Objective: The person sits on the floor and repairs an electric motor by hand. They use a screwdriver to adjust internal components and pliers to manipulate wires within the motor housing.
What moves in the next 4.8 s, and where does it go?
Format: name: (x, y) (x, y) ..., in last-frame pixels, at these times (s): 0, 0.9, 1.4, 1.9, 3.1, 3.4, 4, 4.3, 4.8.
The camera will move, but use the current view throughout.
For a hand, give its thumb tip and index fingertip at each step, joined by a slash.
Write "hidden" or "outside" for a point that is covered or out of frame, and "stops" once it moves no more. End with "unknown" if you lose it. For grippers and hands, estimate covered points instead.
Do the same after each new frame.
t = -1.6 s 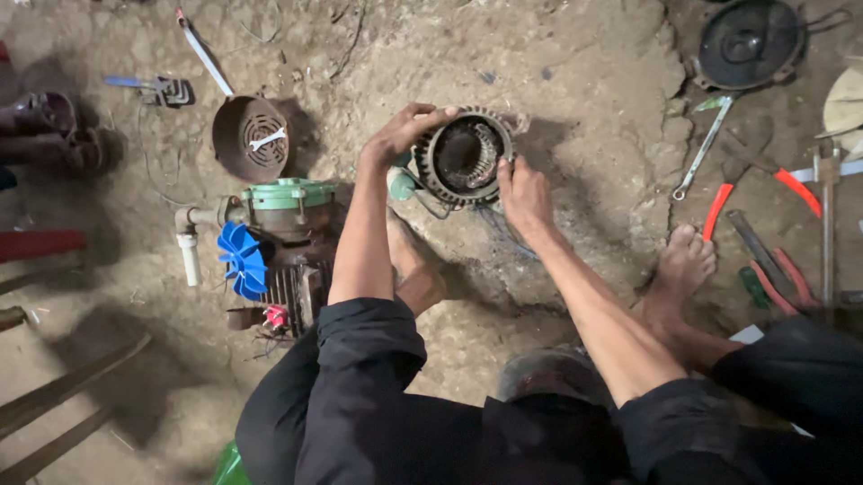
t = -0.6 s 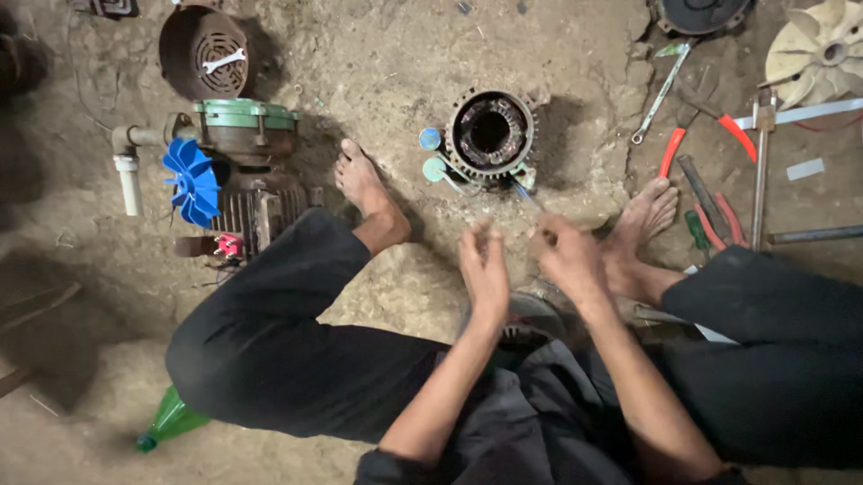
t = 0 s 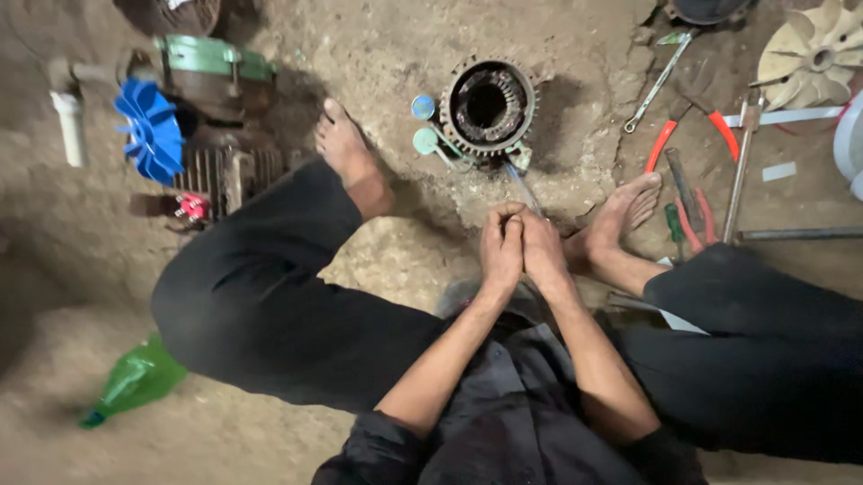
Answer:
left hand: (514, 222)/(518, 210) (521, 214)/(507, 203) (513, 197)/(502, 195) (515, 194)/(507, 195) (508, 186)/(503, 187) (505, 186)/(502, 187) stops
right hand: (518, 221)/(513, 216) (522, 225)/(511, 216) (495, 216)/(489, 203) (502, 200)/(492, 194) (520, 226)/(508, 231) (520, 223)/(506, 231) (518, 227)/(510, 240) (514, 225)/(509, 234) (504, 217)/(503, 230)

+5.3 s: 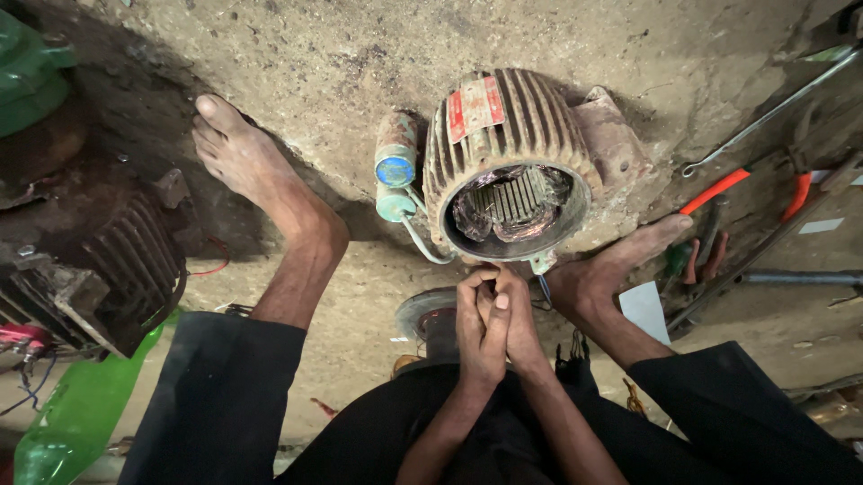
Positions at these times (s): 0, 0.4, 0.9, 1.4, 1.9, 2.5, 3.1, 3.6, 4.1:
left hand: (501, 297)/(491, 274) (501, 296)/(493, 274) (502, 297)/(494, 275) (501, 297)/(494, 274) (501, 299)/(495, 275) (500, 299)/(494, 274) (503, 329)/(494, 298) (491, 353)/(492, 309) (517, 324)/(519, 289)
right hand: (496, 282)/(486, 292) (502, 283)/(486, 291) (487, 293)/(488, 282) (486, 288)/(488, 291) (498, 285)/(491, 294) (504, 285)/(487, 279) (489, 288)/(464, 269) (514, 243)/(516, 216) (523, 275)/(560, 228)

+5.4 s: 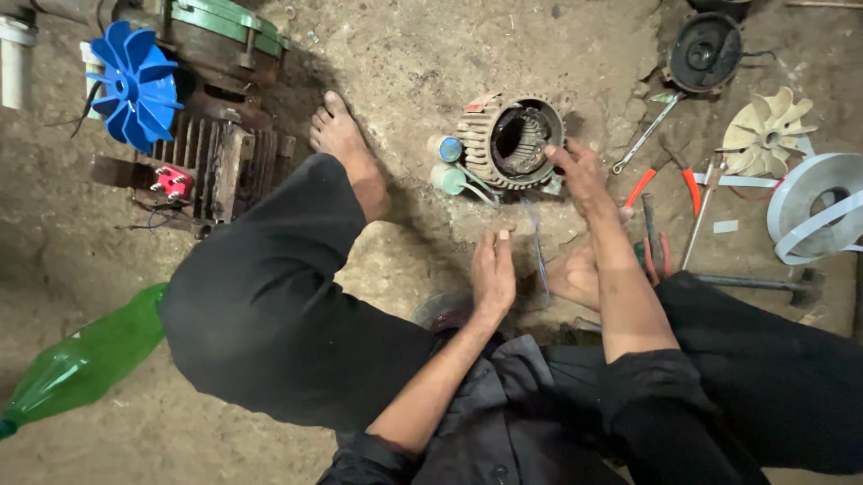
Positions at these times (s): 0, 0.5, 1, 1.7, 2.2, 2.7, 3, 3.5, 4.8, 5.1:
ribbed electric motor housing with windings and capacitors: (514, 140) (502, 148) (509, 150) (509, 150) (509, 150) (509, 150) (509, 150) (494, 130) (609, 148) (597, 147)
left hand: (502, 234)/(509, 227) (513, 240)/(520, 233) (533, 248)/(535, 244) (540, 257)/(542, 255) (546, 257)/(552, 255) (544, 255)/(544, 256) (547, 263)/(541, 260) (547, 265)/(544, 263) (561, 166)/(550, 156) (545, 162)/(533, 158)
right hand: (550, 150)/(544, 140) (536, 156)/(534, 138) (592, 161)/(582, 153) (697, 216)/(702, 216) (712, 236)/(715, 235) (668, 183)/(668, 164) (459, 152)/(482, 145) (442, 136)/(466, 120) (573, 133)/(642, 75) (574, 129)/(610, 81)

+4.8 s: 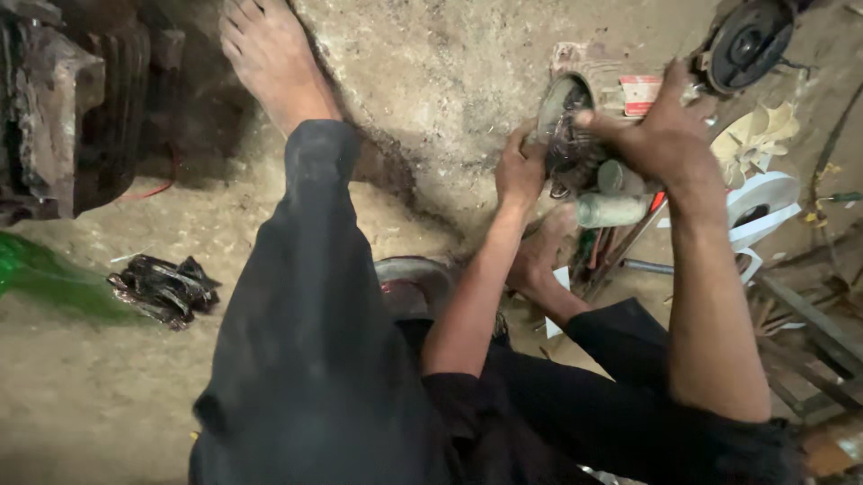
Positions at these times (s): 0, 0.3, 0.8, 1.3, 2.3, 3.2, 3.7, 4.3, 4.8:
ribbed electric motor housing with windings and capacitors: (596, 128) (587, 128) (532, 126) (539, 132) (529, 130) (519, 110) stops
left hand: (542, 145)/(530, 125) (529, 143)/(514, 130) (504, 179)/(474, 168) (512, 174)/(479, 164) (510, 67)/(502, 43) (480, 119)/(458, 63) (484, 117)/(445, 77) stops
right hand: (585, 128)/(689, 67) (595, 133)/(650, 64) (561, 148)/(562, 47) (563, 152)/(568, 46) (555, 161)/(514, 75) (576, 282)/(579, 231) (543, 226)/(562, 186) (508, 152)/(535, 111) (510, 147)/(536, 103)

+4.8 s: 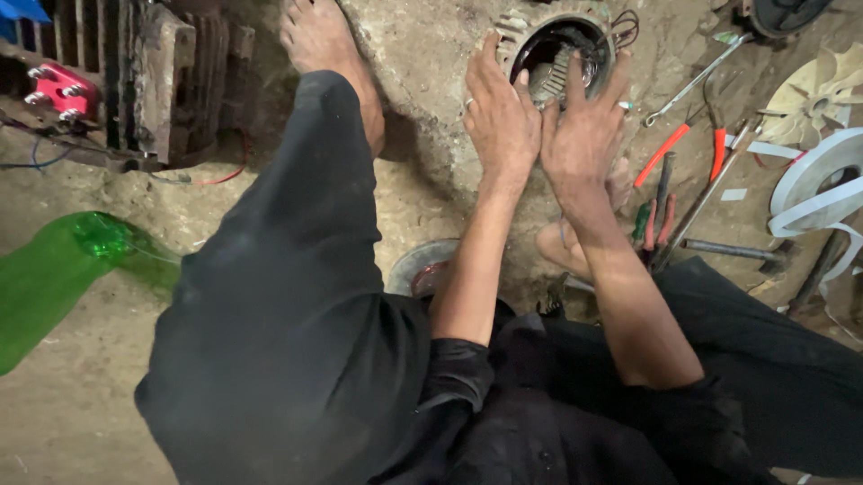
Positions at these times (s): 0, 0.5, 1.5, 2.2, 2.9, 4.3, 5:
ribbed electric motor housing with windings and capacitors: (558, 65) (552, 72) (537, 46) stops
left hand: (524, 74)/(486, 34) (521, 78)/(485, 39) (521, 304)/(533, 269) (518, 276)/(521, 236) (531, 236)/(529, 210) (521, 233)/(522, 212) (496, 177)/(492, 156)
right hand: (554, 100)/(577, 52) (577, 96)/(585, 55) (551, 299)/(540, 246) (524, 275)/(508, 198) (538, 255)/(503, 177) (518, 263)/(493, 178) (544, 189)/(557, 163)

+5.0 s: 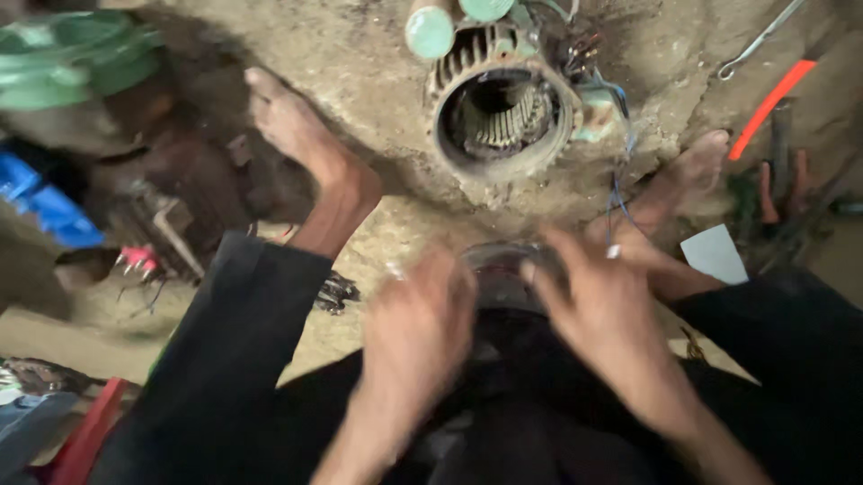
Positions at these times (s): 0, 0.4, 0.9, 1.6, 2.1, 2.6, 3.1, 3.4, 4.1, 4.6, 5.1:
ribbed electric motor housing with windings and capacitors: (502, 102) (534, 122) (469, 154) (490, 148) (490, 148) (490, 148) (490, 148) (490, 148) (495, 153) (508, 140) (507, 142)
green-handled screwdriver: (743, 205) (743, 205) (743, 205) (743, 205) (743, 205) (787, 170) (835, 192) (654, 287) (511, 245) (492, 238) (481, 243)
left hand: (461, 295)/(456, 264) (497, 132)/(451, 125) (455, 207)/(423, 203) (392, 264)/(352, 242) outside outside (588, 248)/(582, 227) (579, 225)/(579, 211) (508, 198)/(464, 195) (522, 185)/(471, 184) (522, 189)/(469, 185)
right hand: (533, 274)/(551, 227) (538, 163)/(554, 133) (523, 150)/(541, 95) outside outside (764, 156)/(806, 126) (826, 168)/(847, 159) (740, 299)/(702, 271) (578, 232)/(580, 201) (576, 225)/(567, 200) (559, 222)/(553, 201)

